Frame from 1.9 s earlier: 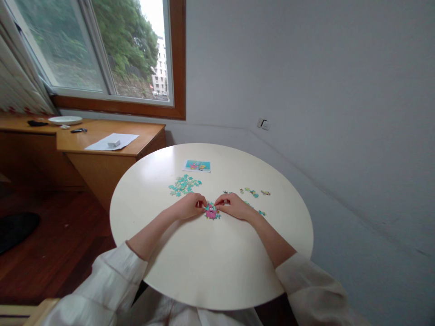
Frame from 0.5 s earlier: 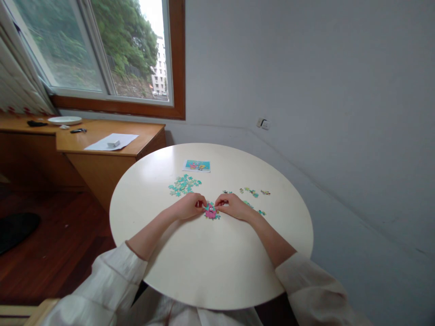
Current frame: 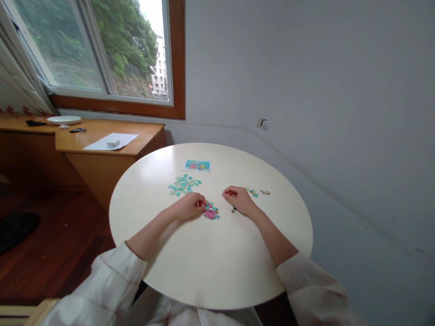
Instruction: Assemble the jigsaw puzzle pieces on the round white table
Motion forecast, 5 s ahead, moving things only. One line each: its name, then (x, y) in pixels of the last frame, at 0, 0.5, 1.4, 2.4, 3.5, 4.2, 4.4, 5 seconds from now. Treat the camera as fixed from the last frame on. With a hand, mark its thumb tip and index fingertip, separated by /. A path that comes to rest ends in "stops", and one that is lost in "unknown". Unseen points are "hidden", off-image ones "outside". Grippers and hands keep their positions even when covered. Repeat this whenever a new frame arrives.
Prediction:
right hand: (224, 195)/(223, 196) (234, 187)/(234, 190) (235, 189)/(234, 191) (251, 189)/(247, 190) (242, 192)/(242, 191) stops

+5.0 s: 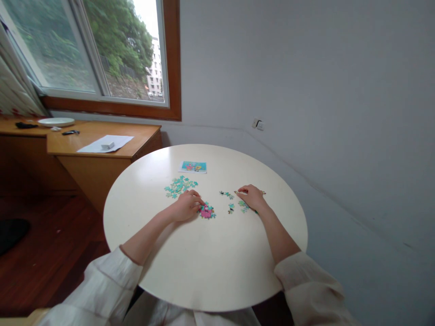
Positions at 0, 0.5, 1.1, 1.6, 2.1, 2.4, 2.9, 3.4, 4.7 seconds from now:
yellow-green puzzle piece: (236, 193) (236, 193) (236, 193) (236, 193) (236, 193) (236, 193) (236, 193) (235, 193) (208, 197)
left hand: (198, 206)/(205, 206) (198, 206)/(205, 206) (199, 204)/(204, 204) (198, 205)/(204, 205) (198, 204)/(204, 206) (198, 205)/(204, 205) (199, 205)/(204, 205) (198, 205)/(204, 205) (204, 198)/(204, 198)
right hand: (238, 193)/(238, 192) (238, 194)/(238, 193) (238, 194)/(238, 194) (238, 194)/(238, 194) (238, 194)/(238, 193) (238, 194)/(239, 193) (236, 194)/(237, 193) (237, 194)/(237, 194) (215, 195)/(211, 197)

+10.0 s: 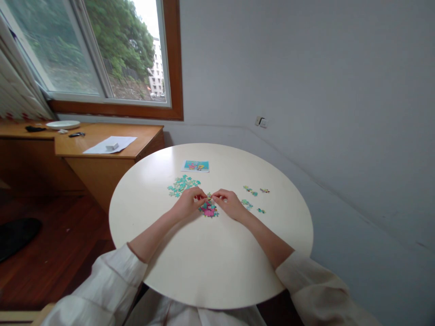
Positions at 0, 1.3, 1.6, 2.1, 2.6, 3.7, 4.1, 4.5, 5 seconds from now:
yellow-green puzzle piece: (209, 197) (210, 197) (211, 196) (229, 188) (243, 191) (242, 193) (242, 193) (242, 193) hidden
right hand: (213, 197)/(210, 200) (211, 199)/(210, 201) (213, 197)/(212, 200) (231, 189)/(230, 192) (245, 192)/(245, 197) (243, 193)/(244, 196) (243, 192)/(245, 197) (243, 193)/(245, 196) (228, 191)/(228, 191)

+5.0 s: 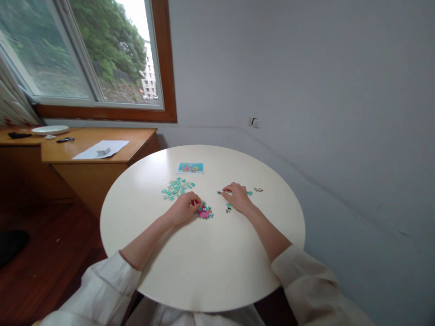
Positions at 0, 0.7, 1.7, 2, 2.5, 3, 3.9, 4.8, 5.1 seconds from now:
teal and black puzzle piece: (219, 192) (219, 194) (210, 192) (200, 195) (202, 195) (203, 197) (204, 198) (210, 198) (212, 204)
left hand: (201, 204)/(201, 207) (205, 211)/(205, 202) (202, 196)/(202, 203) (202, 192)/(200, 204) (202, 195)/(202, 199) (204, 197)/(204, 201) (202, 198)/(202, 202) (201, 197)/(201, 201) (203, 203)/(202, 205)
right hand: (223, 192)/(223, 192) (220, 195)/(219, 194) (213, 191)/(211, 194) (203, 199)/(201, 199) (207, 196)/(205, 196) (206, 197)/(207, 200) (207, 197)/(209, 201) (213, 197)/(213, 203) (213, 203)/(215, 209)

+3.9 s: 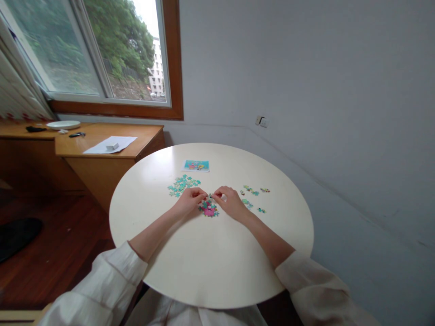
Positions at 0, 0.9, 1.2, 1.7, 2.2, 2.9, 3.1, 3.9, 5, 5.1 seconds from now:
teal and black puzzle piece: (211, 196) (216, 196) (218, 202) (219, 213) stops
left hand: (208, 195)/(207, 199) (207, 195)/(207, 198) (208, 200)/(207, 203) (208, 207)/(210, 206) (208, 210)/(210, 209) stops
right hand: (213, 195)/(214, 199) (218, 196)/(219, 201) (219, 202)/(220, 207) (219, 210)/(223, 216) (221, 213)/(224, 218) (219, 214)/(223, 218) (220, 214)/(224, 219) (221, 214)/(228, 217) stops

